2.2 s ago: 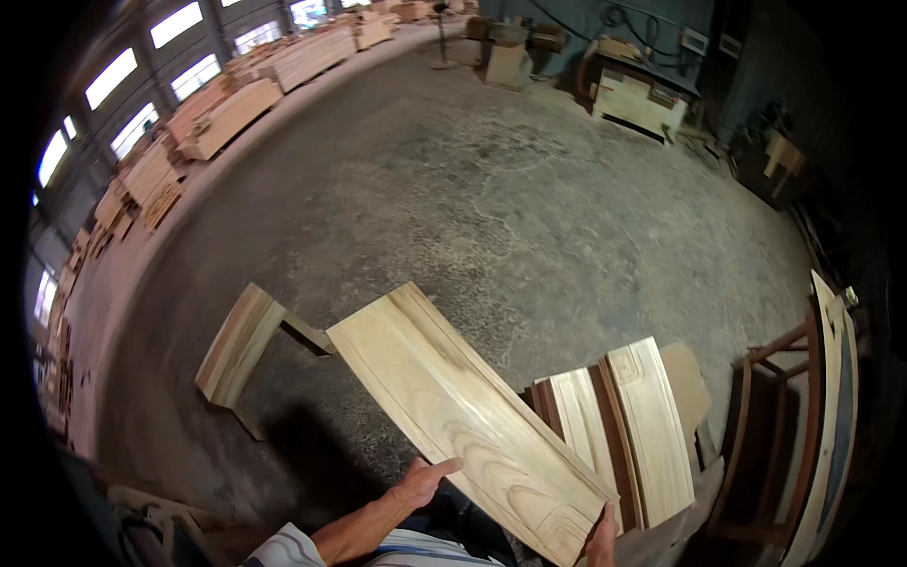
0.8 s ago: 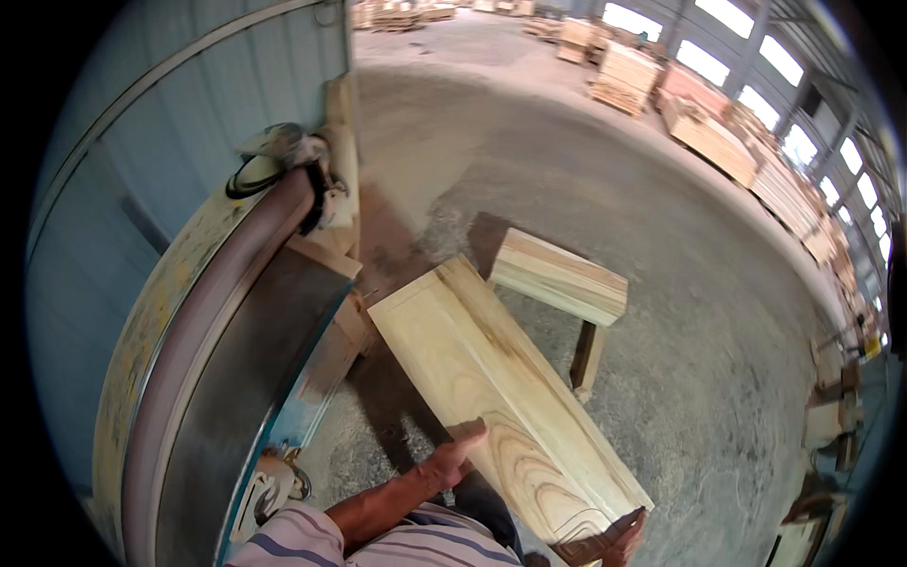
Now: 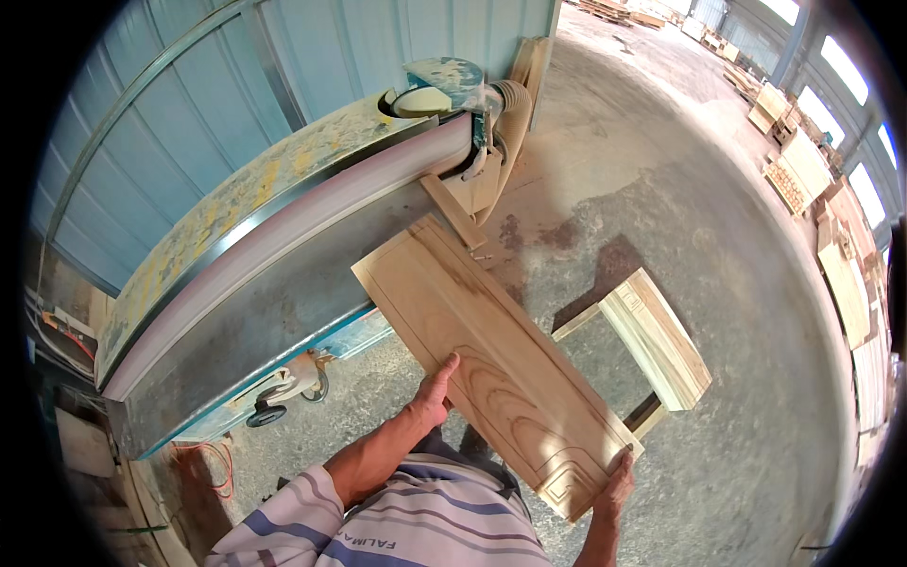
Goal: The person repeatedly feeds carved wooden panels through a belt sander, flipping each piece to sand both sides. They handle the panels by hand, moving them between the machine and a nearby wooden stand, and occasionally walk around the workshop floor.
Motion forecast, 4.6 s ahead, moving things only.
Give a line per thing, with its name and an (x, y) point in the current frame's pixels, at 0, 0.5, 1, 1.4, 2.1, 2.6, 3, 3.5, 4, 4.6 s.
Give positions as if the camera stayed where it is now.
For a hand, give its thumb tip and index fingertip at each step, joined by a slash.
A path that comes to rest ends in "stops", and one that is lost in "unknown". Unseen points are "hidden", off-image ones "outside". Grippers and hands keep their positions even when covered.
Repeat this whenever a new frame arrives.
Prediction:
carved wooden panel: (496, 366) (491, 365) (452, 383) (372, 374) (315, 360) (308, 326) (321, 318) (311, 316) (300, 318) (292, 299)
left hand: (457, 356)/(462, 360) (426, 333)/(435, 336) (361, 385)/(389, 375) (302, 401)/(331, 384) (263, 411)/(277, 399) (254, 393)/(262, 384) (265, 389)/(273, 383) (270, 377)/(293, 381) (233, 403)/(224, 415) (224, 377)/(216, 390)
right hand: (632, 458)/(619, 450) (626, 461)/(614, 454) (634, 404)/(616, 412) (602, 339)/(585, 337) (465, 265)/(465, 282) (432, 245)/(437, 249) (445, 267)/(449, 262) (442, 249)/(444, 246) (438, 243)/(445, 243) (424, 222)/(431, 227)

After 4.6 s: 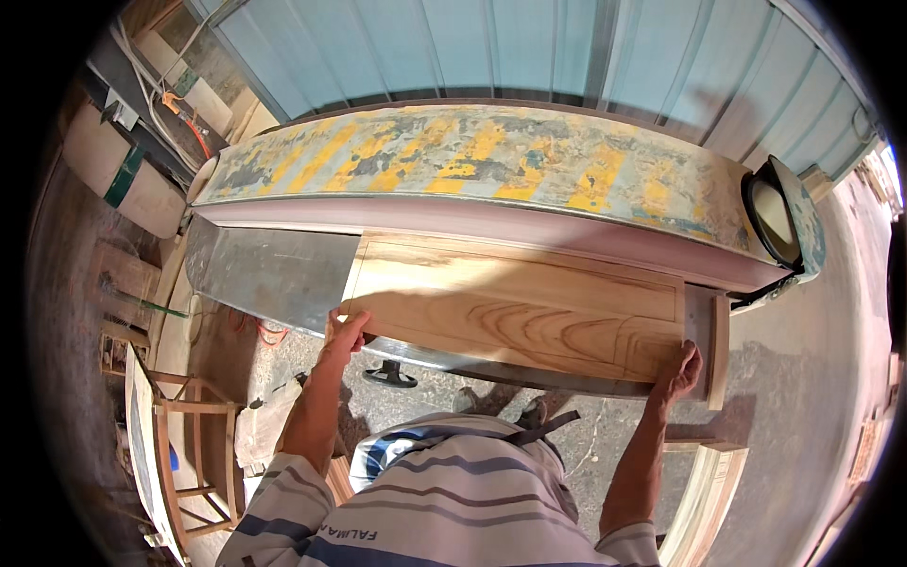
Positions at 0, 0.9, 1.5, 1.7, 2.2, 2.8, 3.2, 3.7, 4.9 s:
carved wooden panel: (517, 308) (490, 299) (534, 304) (523, 296) (543, 300) (521, 300) (540, 300) (561, 305) (541, 313)
left hand: (368, 313)/(346, 310) (311, 307)/(311, 307) (341, 309)/(341, 313) (357, 298)/(356, 304) (383, 288)/(381, 296) (395, 282)/(392, 290) (390, 288)/(388, 297) (391, 284)/(388, 294) (347, 312)/(336, 304)
right hand: (693, 344)/(688, 343) (624, 335)/(631, 334) (681, 340)/(678, 343) (664, 334)/(662, 337) (669, 334)/(666, 337) (644, 329)/(643, 330) (668, 337)/(668, 340) (686, 338)/(684, 341) (682, 347)/(682, 347)

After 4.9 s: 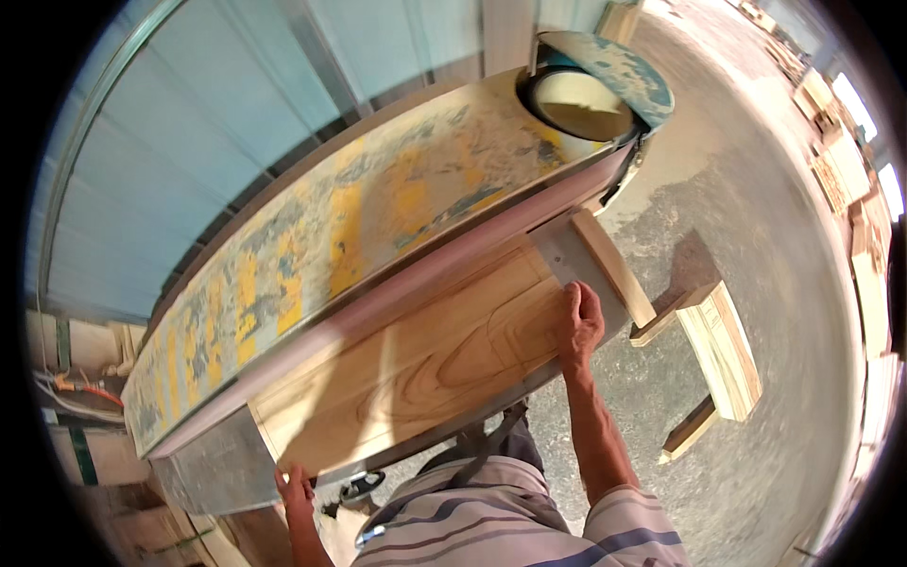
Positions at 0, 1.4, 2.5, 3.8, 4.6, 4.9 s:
carved wooden panel: (418, 361) (402, 437) (382, 393) (371, 428) (415, 413) (415, 408)
left hand: (292, 466)/(283, 463) (283, 512)/(293, 507) (246, 466)/(249, 450) (223, 497)/(224, 479) (293, 513)/(300, 501) (309, 500)/(313, 493)
right hand: (568, 293)/(571, 289) (545, 357)/(555, 340) (611, 259)/(597, 235) (617, 260)/(590, 253) (616, 349)/(613, 332) (602, 342)/(599, 334)

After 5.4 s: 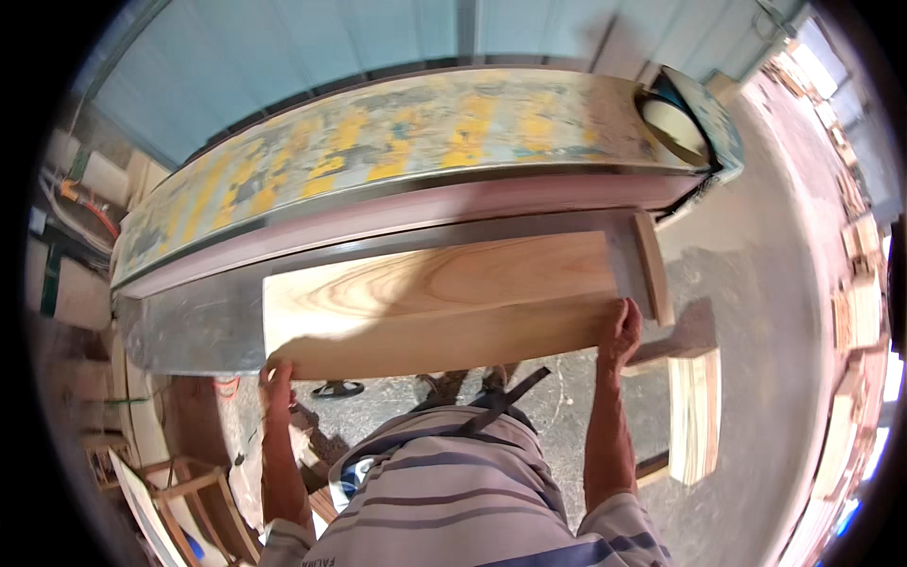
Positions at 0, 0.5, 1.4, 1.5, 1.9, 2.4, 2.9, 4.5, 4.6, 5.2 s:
carved wooden panel: (446, 305) (437, 294) (436, 287) stops
left hand: (288, 361)/(278, 362) (291, 346)/(279, 348) (287, 340)/(273, 341) (288, 337)/(274, 339) (290, 335)/(274, 338) (274, 342)/(262, 343) (285, 339)/(271, 338) stops
right hand: (627, 307)/(629, 300) (628, 284)/(621, 280) (632, 277)/(620, 276) (632, 275)/(621, 275) (630, 268)/(622, 269) (612, 274)/(601, 277) (631, 275)/(618, 277) stops

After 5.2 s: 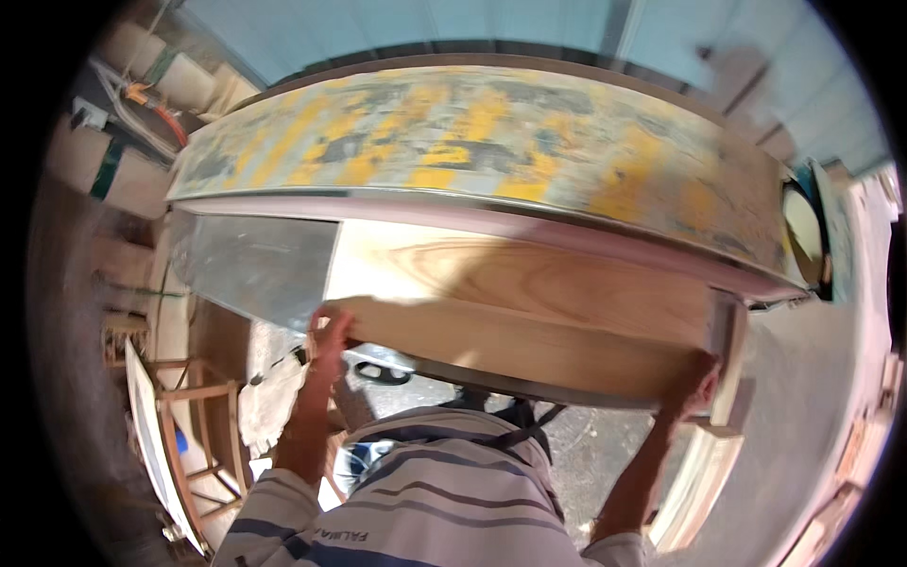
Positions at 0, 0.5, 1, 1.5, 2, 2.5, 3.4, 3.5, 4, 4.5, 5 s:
carved wooden panel: (520, 309) (516, 306) (495, 308) (459, 350) (473, 358) (473, 326) (497, 352) (506, 354) (523, 349) (465, 327) (495, 331)
left hand: (342, 314)/(326, 307) (328, 310)/(316, 306) (330, 311)/(315, 305) (284, 350)/(286, 346) (276, 315)/(298, 312) (265, 284)/(278, 270) (227, 301)/(246, 279) (234, 296)/(246, 278) (227, 294)/(244, 272) (272, 307)/(287, 287) (296, 303)/(302, 305)
right hand: (708, 356)/(693, 351) (700, 355)/(688, 349) (702, 352)/(687, 349) (645, 387)/(653, 378) (641, 385)/(651, 384) (692, 376)/(698, 356) (754, 375)/(736, 355) (752, 374)/(735, 350) (733, 386)/(724, 355) (686, 373)/(690, 354) (695, 381)/(690, 370)

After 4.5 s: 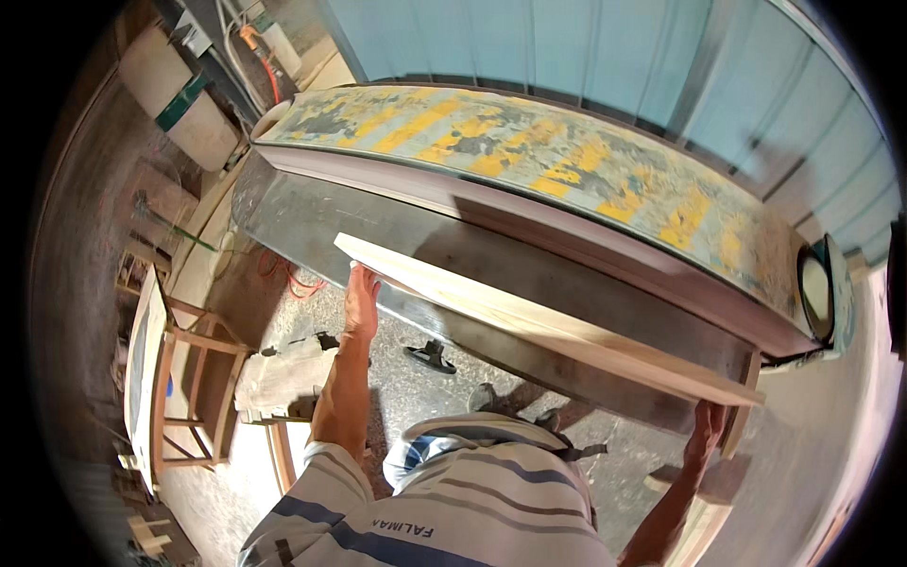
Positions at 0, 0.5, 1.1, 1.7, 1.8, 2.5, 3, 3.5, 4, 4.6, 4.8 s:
carved wooden panel: (539, 323) (563, 332) (572, 350) (584, 340) (588, 333) (546, 304) (604, 320) (569, 304) (611, 327) (609, 331) (601, 324)
left hand: (355, 265)/(369, 255) (381, 268)/(381, 274) (415, 286)/(400, 284) (411, 308)/(398, 300) (417, 302)/(403, 294) (367, 263)/(370, 263) (393, 280)/(393, 277) (370, 262)/(375, 268) (402, 283)/(400, 276) (401, 291)/(405, 286) (392, 286)/(398, 283)
right hand: (707, 404)/(713, 389) (714, 411)/(710, 404) (704, 423)/(701, 423) (717, 409)/(718, 408) (721, 403)/(721, 401) (670, 368)/(673, 369) (716, 385)/(712, 386) (688, 370)/(686, 371) (721, 389)/(717, 391) (716, 384)/(713, 387) (707, 379)/(703, 381)

